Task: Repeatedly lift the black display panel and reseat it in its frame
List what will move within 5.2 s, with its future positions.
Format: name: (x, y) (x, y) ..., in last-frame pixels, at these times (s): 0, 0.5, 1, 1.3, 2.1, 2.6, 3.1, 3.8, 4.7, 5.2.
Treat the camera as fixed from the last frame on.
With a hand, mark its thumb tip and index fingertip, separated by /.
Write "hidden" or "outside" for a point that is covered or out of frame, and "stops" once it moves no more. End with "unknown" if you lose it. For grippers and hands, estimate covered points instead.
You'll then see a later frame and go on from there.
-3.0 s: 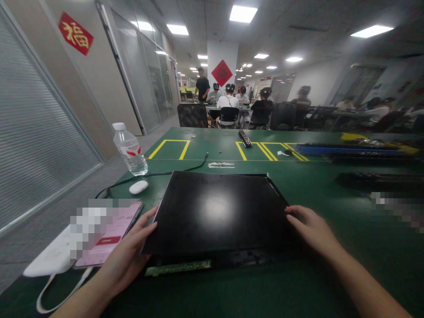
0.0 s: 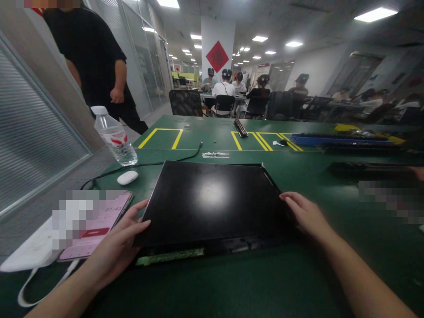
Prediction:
left hand: (159, 219)/(155, 199) (157, 220)/(154, 200) (156, 225)/(158, 207) (155, 224)/(157, 207) (155, 224)/(158, 207) (151, 237)/(157, 213) (146, 250)/(155, 223) (145, 250)/(157, 229) (148, 245)/(153, 234) (149, 228)/(154, 217)

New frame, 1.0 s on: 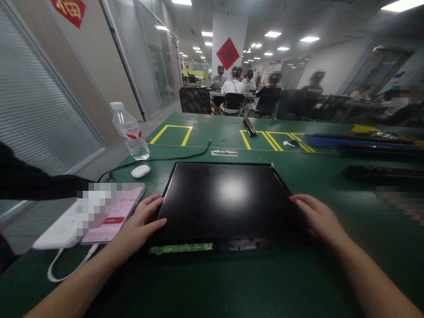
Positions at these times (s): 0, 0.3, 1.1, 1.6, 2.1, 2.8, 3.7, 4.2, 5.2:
left hand: (167, 217)/(169, 200) (165, 217)/(167, 200) (166, 217)/(168, 200) (163, 229)/(168, 206) (157, 240)/(165, 215) (157, 240)/(167, 221) (159, 236)/(164, 226) (161, 219)/(164, 210) (157, 217)/(166, 206)
right hand: (296, 199)/(290, 200) (295, 200)/(289, 201) (293, 201)/(289, 203) (293, 202)/(289, 203) (292, 202)/(289, 203) (293, 203)/(290, 203) (293, 203)/(290, 203) (295, 204)/(291, 202) (301, 209)/(288, 202)

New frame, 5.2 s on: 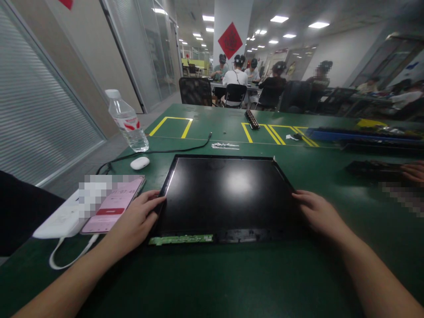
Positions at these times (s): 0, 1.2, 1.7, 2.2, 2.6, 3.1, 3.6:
left hand: (157, 209)/(167, 198) (159, 205)/(169, 190) (163, 203)/(164, 182) (157, 198)/(155, 182) (161, 199)/(156, 183) (166, 202)/(164, 190) (153, 200)/(163, 188)

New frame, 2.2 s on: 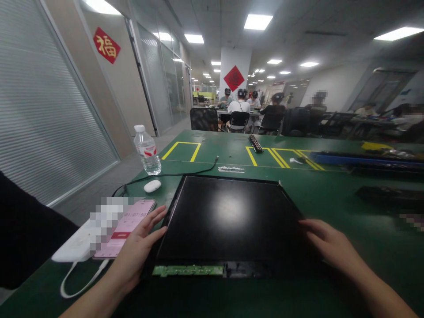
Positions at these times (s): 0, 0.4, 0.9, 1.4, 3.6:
black display panel: (231, 215) (231, 214) (230, 214) (231, 212) (299, 202)
left hand: (167, 223)/(166, 206) (171, 223)/(166, 206) (177, 227)/(173, 214) (166, 225)/(173, 212) (179, 253)/(184, 221)
right hand: (308, 230)/(298, 225) (308, 229)/(297, 223) (307, 230)/(296, 221) (308, 232)/(295, 221) (366, 236)/(364, 228)

